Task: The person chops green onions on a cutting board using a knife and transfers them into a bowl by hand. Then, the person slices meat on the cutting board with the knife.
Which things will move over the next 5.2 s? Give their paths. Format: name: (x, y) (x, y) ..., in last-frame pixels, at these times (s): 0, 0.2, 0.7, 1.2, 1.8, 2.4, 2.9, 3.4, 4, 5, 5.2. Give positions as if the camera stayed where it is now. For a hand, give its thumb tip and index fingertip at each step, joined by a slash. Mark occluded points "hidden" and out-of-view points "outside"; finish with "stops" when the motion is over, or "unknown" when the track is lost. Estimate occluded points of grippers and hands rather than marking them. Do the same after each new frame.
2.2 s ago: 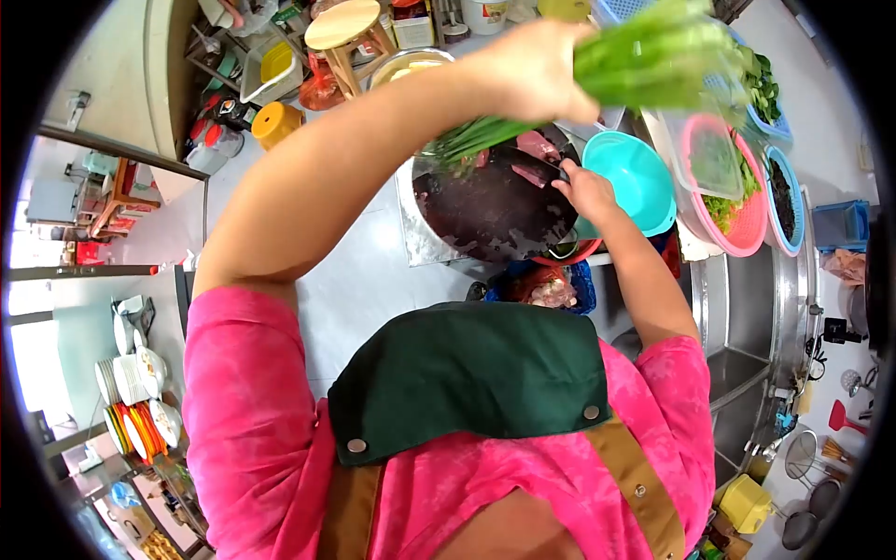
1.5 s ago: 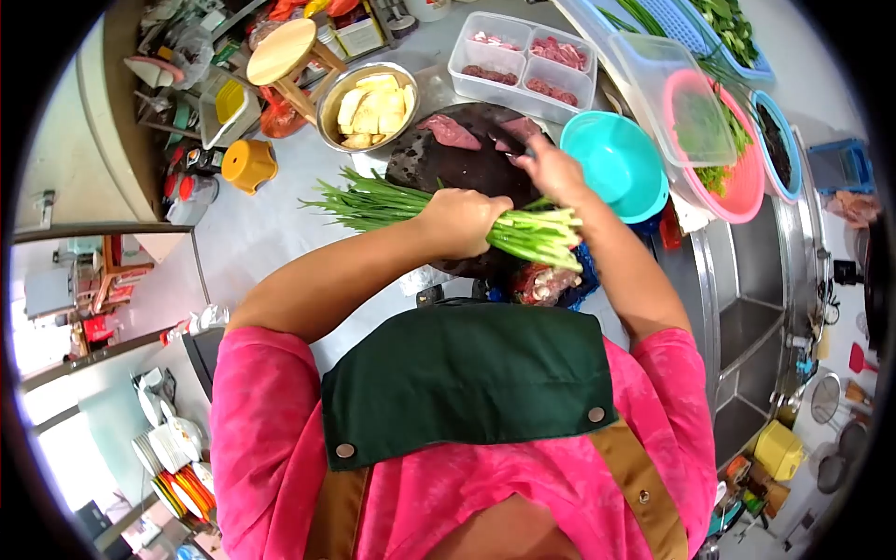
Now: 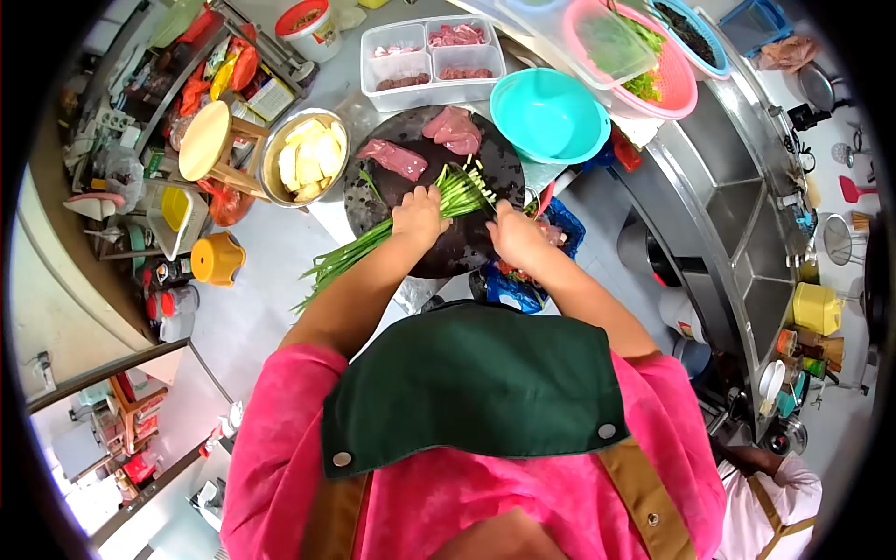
bunch of green onions: (406, 218) (405, 221) (399, 202) (405, 213) (405, 213) (405, 217) (394, 239) (393, 241) (404, 227) (413, 210) (412, 209)
cleaver with black handle: (479, 193) (472, 184) (532, 217) (510, 206) (578, 257) (508, 206) (463, 190) (464, 174) (436, 197) (434, 201) (432, 186)
left hand: (447, 226)/(433, 192) (445, 231)/(434, 194) (450, 196)/(435, 154) (501, 177)/(482, 156) (564, 231)/(565, 222) (434, 228)/(410, 189) (442, 232)/(426, 196) (442, 230)/(418, 200) (442, 238)/(417, 203) (418, 237)/(399, 213) (420, 235)/(392, 208)
right hand: (489, 223)/(502, 218) (479, 216)/(489, 211) (536, 248)/(537, 245) (508, 233)/(507, 234) (579, 287)/(589, 285) (533, 255)/(544, 247) (482, 220)/(492, 213) (486, 215)/(499, 206) (463, 228)/(472, 221) (456, 228)/(466, 217) (460, 223)/(471, 211)

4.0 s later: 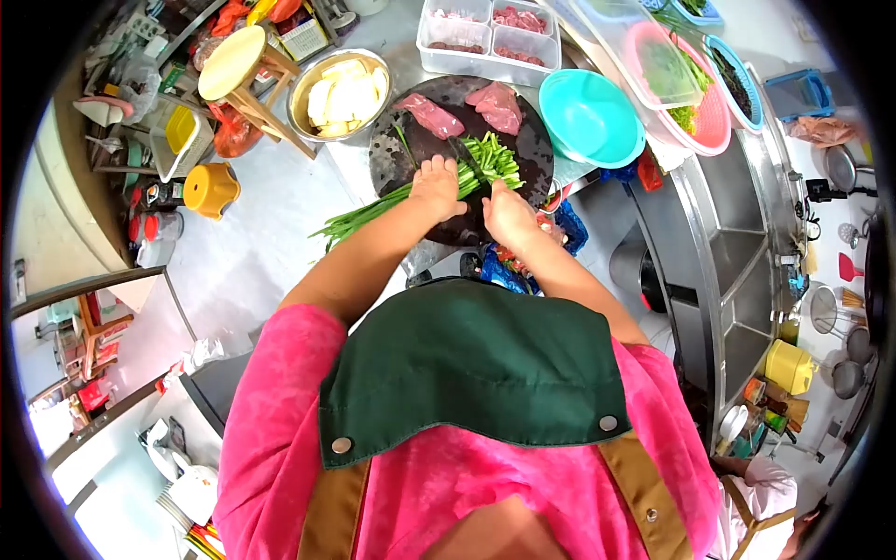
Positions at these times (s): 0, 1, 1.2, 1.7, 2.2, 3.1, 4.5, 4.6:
bunch of green onions: (427, 188) (441, 173) (441, 171) (438, 174) (436, 182) (454, 171) (462, 167) (468, 164)
cleaver with black handle: (469, 165) (467, 168) (473, 152) (437, 160) (452, 191) (449, 182) (464, 166) (453, 186)
left hand: (463, 208)/(445, 167) (438, 201)/(425, 173) (441, 199)/(420, 166) (434, 202)/(421, 178) (429, 215)/(412, 185) (428, 207)/(411, 178) (437, 210)/(418, 176) (431, 216)/(410, 183)
right hand: (489, 202)/(499, 197) (483, 200)/(495, 192) (492, 194)/(506, 186) (459, 195)/(469, 188) (473, 225)/(487, 216) (473, 214)/(485, 203) (482, 206)/(497, 197) (480, 219)/(494, 210)

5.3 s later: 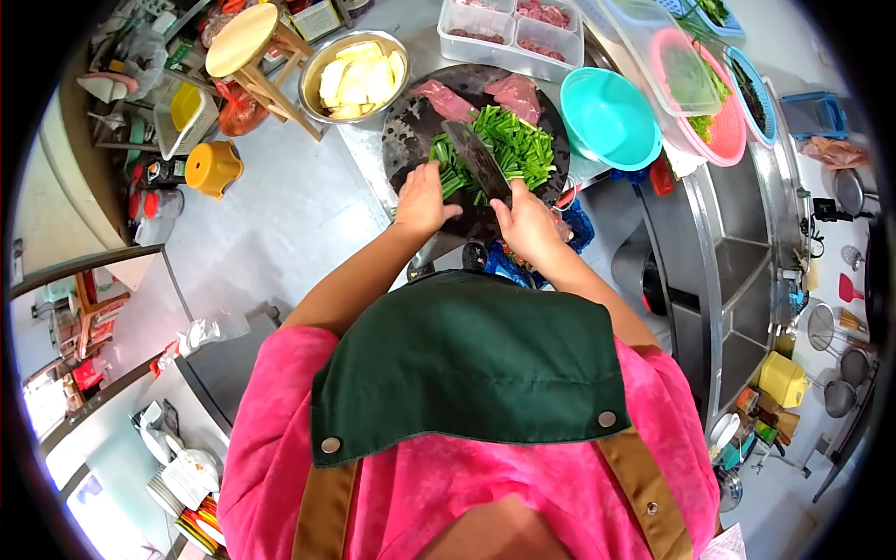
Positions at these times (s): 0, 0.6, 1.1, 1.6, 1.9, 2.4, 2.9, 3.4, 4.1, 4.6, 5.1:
bunch of green onions: (497, 151) (495, 154) (498, 159) (500, 154) (493, 160) (496, 157) (505, 180) stops
cleaver with black handle: (479, 161) (447, 181) (469, 201) (473, 180) (463, 210) (473, 185) (514, 194) (608, 222) (619, 138) (597, 74) (611, 60)
left hand: (451, 206)/(435, 172) (435, 212)/(433, 197) (443, 214)/(437, 197) (450, 205)/(445, 191) (431, 226)/(422, 205) (441, 203)/(437, 201) (444, 203)/(439, 199) (542, 135)/(552, 141) (554, 147)/(558, 138) (545, 140)/(548, 128) (550, 131)/(552, 122)
right hand: (495, 201)/(512, 195) (468, 213)/(480, 205) (489, 233)/(500, 226) (492, 217)/(505, 211) (492, 240)/(503, 232) (495, 223)/(508, 216) (530, 240)/(543, 233) (593, 258)/(598, 260) (588, 179)/(601, 172) (556, 133)/(578, 120) (568, 130)/(591, 109)

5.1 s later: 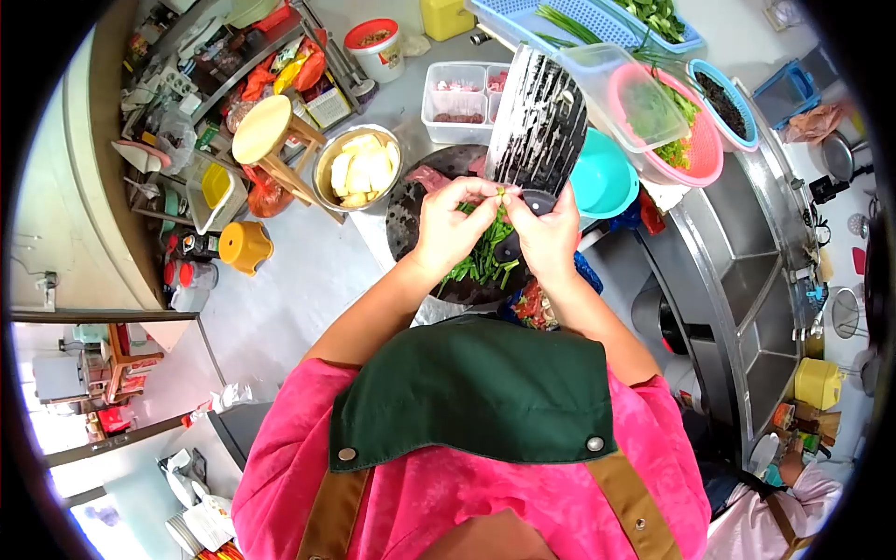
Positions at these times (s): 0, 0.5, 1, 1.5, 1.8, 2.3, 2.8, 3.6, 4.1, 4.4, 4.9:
cleaver with black handle: (536, 123) (538, 134) (544, 131) (526, 126) (538, 125) (546, 133) (565, 136) (582, 141) (634, 173) (695, 232) (698, 198)
small green onion piece: (500, 193) (504, 201) (515, 211) (516, 205) (518, 206) (526, 214) (533, 218) (539, 211) (559, 219) (602, 234) (607, 256)
left hand: (496, 199)/(496, 191) (500, 205)/(500, 199) (505, 213)/(508, 205) (513, 220)/(512, 212) (507, 217)/(509, 209) (513, 225)/(515, 221) (521, 223)/(528, 213) (526, 213)/(532, 210) (541, 202)/(548, 203) (587, 215)/(589, 215) (601, 260)/(603, 253)
right hand: (510, 195)/(530, 171) (514, 206)/(533, 177) (521, 207)/(540, 180) (518, 214)/(537, 178) (521, 211)/(544, 171) (527, 217)/(549, 191) (537, 213)/(559, 196) (545, 210)/(570, 189) (587, 225)/(608, 211) (647, 258)/(667, 252) (666, 225)/(680, 226)

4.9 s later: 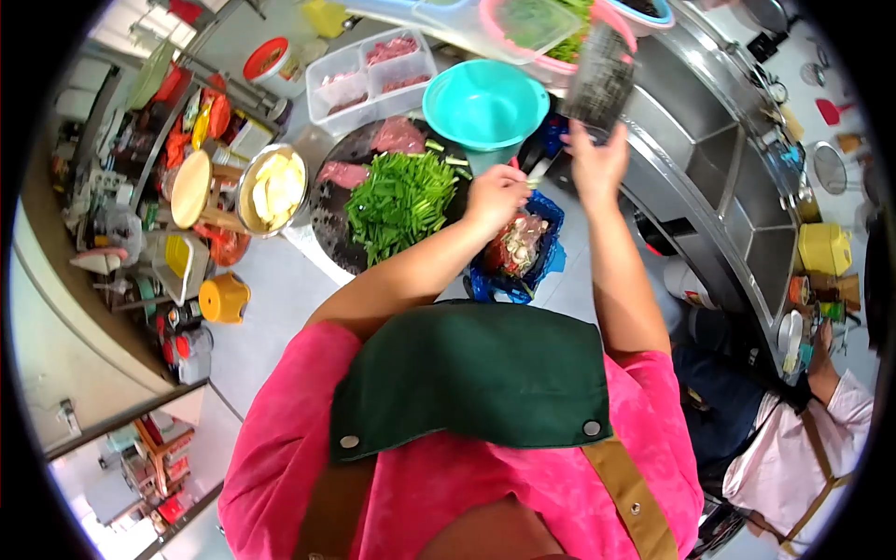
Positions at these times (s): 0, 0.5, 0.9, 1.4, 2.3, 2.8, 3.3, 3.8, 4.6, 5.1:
bunch of green onions: (402, 200) (402, 200) (402, 200) (399, 195) (420, 151) (418, 174) (410, 183) (391, 188) (477, 113) (477, 113)
cleaver with black handle: (601, 81) (588, 205) (538, 223) (435, 243) (472, 161) (507, 196) (436, 233) (413, 228) (528, 142) (442, 174)
left hand: (524, 186)/(524, 178) (449, 225)/(452, 222) (406, 274)/(364, 222) (425, 250)/(401, 199) (481, 134)/(469, 112) (390, 138)/(385, 134) (437, 212)/(410, 177) (407, 198)/(390, 178) (435, 130)/(429, 122) (428, 187)/(408, 171)
right hand: (574, 123)/(593, 118) (581, 241)/(590, 243) (540, 257)/(545, 258) (434, 270)/(438, 262) (456, 179)/(459, 169) (527, 231)/(525, 223) (439, 253)/(439, 245) (409, 256)/(409, 246) (536, 176)/(540, 174) (468, 210)/(474, 197)

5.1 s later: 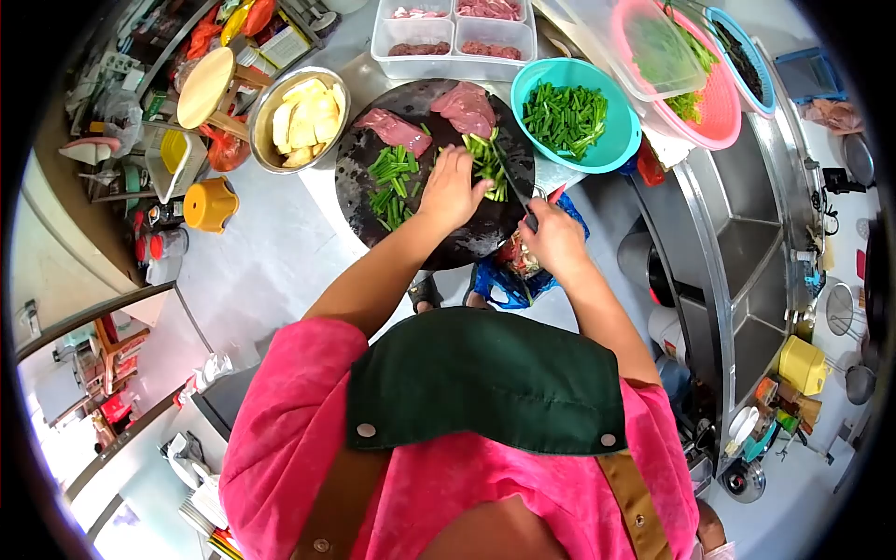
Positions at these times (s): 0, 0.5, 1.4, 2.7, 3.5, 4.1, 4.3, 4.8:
cleaver with black handle: (510, 175) (479, 195) (451, 208) (523, 201) (437, 201) (548, 174) (607, 172) (656, 208)
left hand: (486, 182)/(470, 155) (429, 208)/(410, 166) (458, 204)/(442, 178) (467, 200)/(461, 167) (430, 214)/(400, 183) (553, 128)/(543, 117) (575, 96)/(575, 93) (571, 97)/(580, 95)
right hand: (523, 226)/(535, 214) (506, 234)/(517, 223) (448, 246)/(447, 239) (538, 237)/(533, 233) (450, 245)/(449, 239) (525, 211)/(526, 199) (600, 218)/(599, 211) (647, 254)/(646, 248)

